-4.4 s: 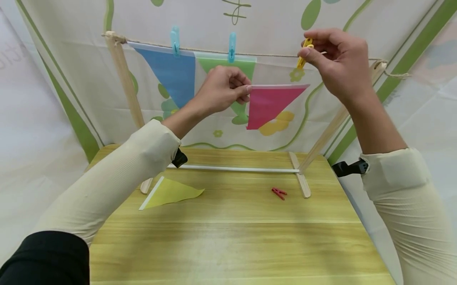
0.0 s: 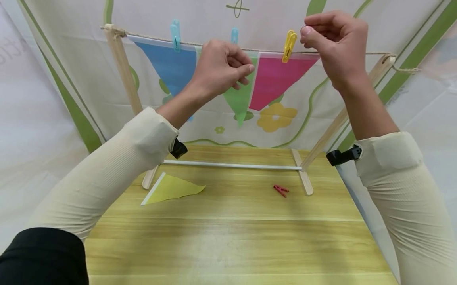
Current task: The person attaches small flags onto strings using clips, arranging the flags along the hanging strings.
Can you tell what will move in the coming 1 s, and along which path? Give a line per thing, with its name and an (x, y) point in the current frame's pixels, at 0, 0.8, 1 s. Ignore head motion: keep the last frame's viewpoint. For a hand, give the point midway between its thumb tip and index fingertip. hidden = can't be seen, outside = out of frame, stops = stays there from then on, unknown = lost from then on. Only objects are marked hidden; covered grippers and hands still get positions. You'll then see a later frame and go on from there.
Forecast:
left hand: (253, 66) (247, 74) (245, 77)
right hand: (306, 23) (309, 44) (304, 52)

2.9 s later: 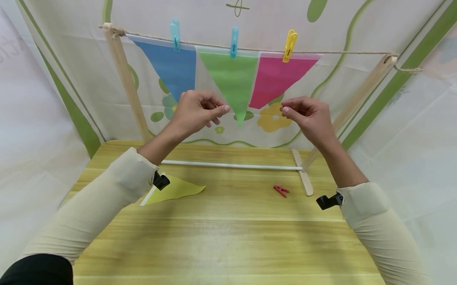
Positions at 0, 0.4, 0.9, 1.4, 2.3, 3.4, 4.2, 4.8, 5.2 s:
left hand: (228, 108) (224, 112) (219, 121) (213, 131) (202, 143) (181, 163) (166, 179) (156, 188) (152, 190)
right hand: (283, 107) (278, 116) (276, 127) (275, 137) (274, 153) (277, 170) (283, 182) (285, 186) (285, 186)

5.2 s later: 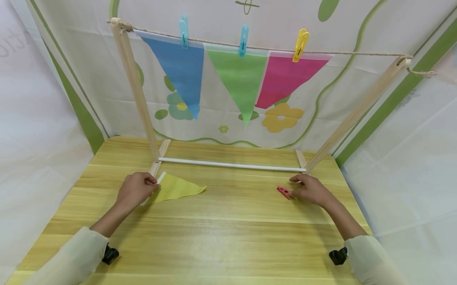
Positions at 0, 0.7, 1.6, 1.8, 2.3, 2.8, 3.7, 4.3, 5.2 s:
yellow triangular flag: (174, 188) (173, 188) (176, 193) (179, 192) (189, 191) (201, 186) (214, 177) (222, 178) (234, 175)
red clothespin: (284, 192) (284, 192) (285, 191) (284, 190) (284, 187) (282, 186) (285, 182) (285, 181) (288, 177)
left hand: (156, 188) (149, 196) (149, 198) (152, 197) (165, 190) (178, 181) (191, 170) (197, 166) (212, 157)
right hand: (290, 188) (288, 194) (288, 194) (288, 194) (287, 190) (285, 186) (288, 178) (287, 176) (290, 172)

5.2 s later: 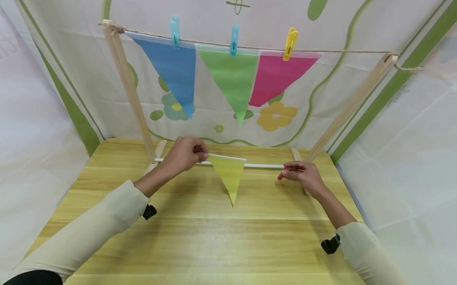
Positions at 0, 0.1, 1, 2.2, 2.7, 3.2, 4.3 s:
yellow triangular flag: (229, 173) (231, 172) (242, 165) (263, 153) (272, 148) (278, 139) (304, 118)
red clothespin: (283, 174) (283, 174) (289, 163) (308, 123) (311, 113) (311, 105) (324, 79)
left hand: (207, 156) (209, 156) (215, 147) (239, 135) (249, 131) (259, 123) (280, 99)
right hand: (285, 170) (285, 169) (291, 158) (311, 118) (315, 106) (317, 95) (332, 68)

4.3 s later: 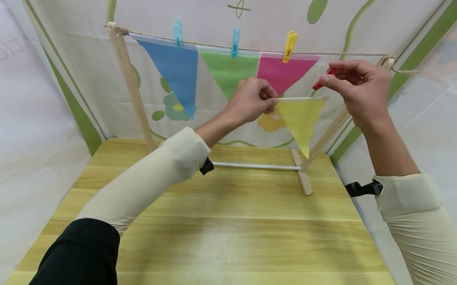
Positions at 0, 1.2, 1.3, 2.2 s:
yellow triangular flag: (303, 119) (329, 89) (332, 87) (346, 82)
red clothespin: (323, 81) (364, 43) stops
left hand: (280, 100) (311, 70) (315, 68) (325, 57)
right hand: (330, 70) (375, 27) (378, 25) (377, 19)

